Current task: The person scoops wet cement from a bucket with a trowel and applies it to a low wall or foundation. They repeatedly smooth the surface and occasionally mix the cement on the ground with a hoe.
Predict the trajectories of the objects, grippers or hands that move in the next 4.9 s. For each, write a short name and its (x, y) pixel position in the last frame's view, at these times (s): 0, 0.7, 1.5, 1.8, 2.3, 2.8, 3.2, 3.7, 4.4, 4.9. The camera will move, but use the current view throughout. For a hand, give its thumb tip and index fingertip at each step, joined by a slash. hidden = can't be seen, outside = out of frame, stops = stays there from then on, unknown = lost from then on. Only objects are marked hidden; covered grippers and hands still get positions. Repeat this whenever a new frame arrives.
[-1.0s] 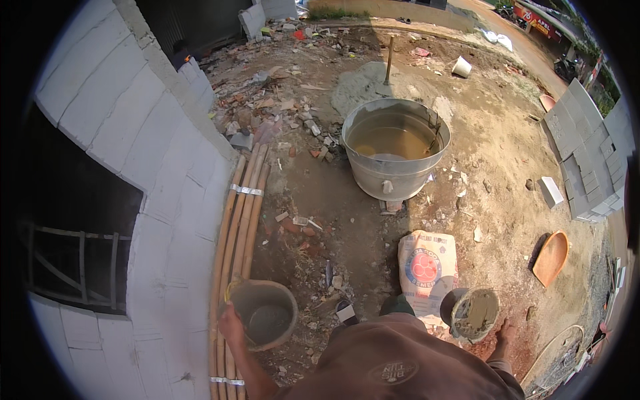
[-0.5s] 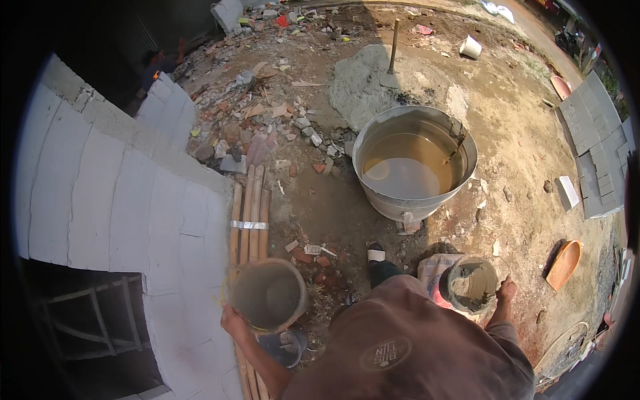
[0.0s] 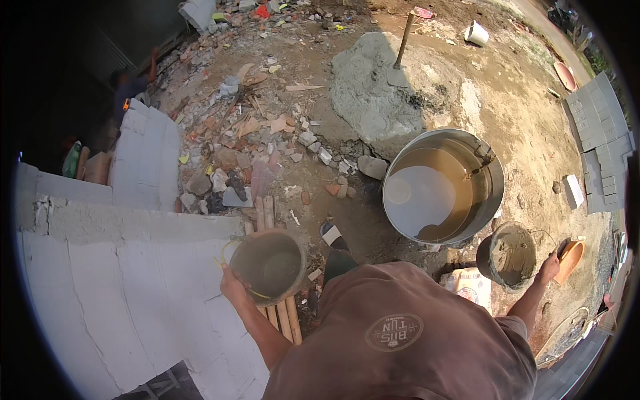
bucket with yellow handle: (268, 266) (250, 125) (282, 116) (283, 122) (288, 100) stops
cement-coated bucket with wire handle: (507, 256) (434, 111) (313, 71) stops
hoe with wooden handle: (403, 45) (403, 45) (403, 45) (403, 45) (403, 45) (399, 63) (404, 79) (381, 71) (406, 70) (357, 57)
left hand: (222, 266)/(236, 276) (221, 113)/(225, 121) (261, 116)/(263, 120) (256, 119)/(257, 126) (278, 89)/(273, 97) (402, 48)/(405, 57) (405, 87)/(396, 90) (391, 53)/(389, 59) (385, 26)/(391, 31) (326, 37)/(323, 46)
right hand: (555, 251)/(548, 257) (468, 72)/(467, 79) (318, 68)/(318, 71) (314, 84)/(316, 87) (406, 12)/(413, 10) (402, 44)/(401, 45) (389, 68)/(391, 70) (362, 53)/(364, 55) (388, 59)/(391, 63) (346, 40)/(349, 43)

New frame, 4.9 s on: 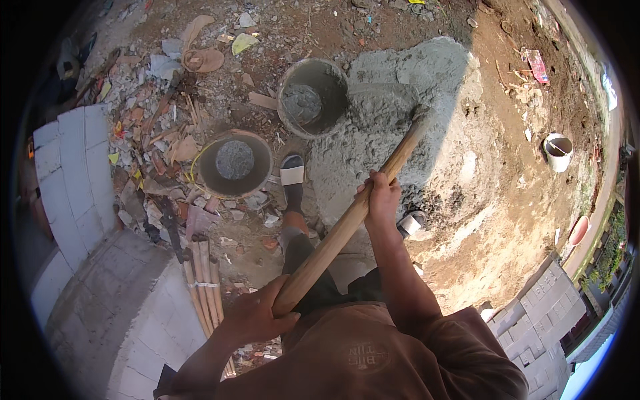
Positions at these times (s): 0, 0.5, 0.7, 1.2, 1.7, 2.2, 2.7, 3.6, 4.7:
hoe with wooden handle: (370, 192) (361, 172) (427, 178) (449, 191) (439, 204) (339, 198) (403, 187) (417, 193) (315, 179)
left hand: (294, 314)/(289, 279) (282, 264)/(272, 248) (379, 251)/(366, 233) (468, 237)/(456, 239) (479, 235)/(457, 216) (277, 335)/(259, 290) (351, 276)/(335, 254) (437, 255)/(422, 249) (172, 263)/(168, 246)
right hand: (373, 171)/(377, 174) (345, 172)/(352, 170) (434, 154)/(435, 157) (456, 165)/(454, 169) (445, 172)/(442, 174) (342, 189)/(345, 190) (412, 174)/(412, 175) (431, 177)/(427, 183) (342, 164)/(342, 168)

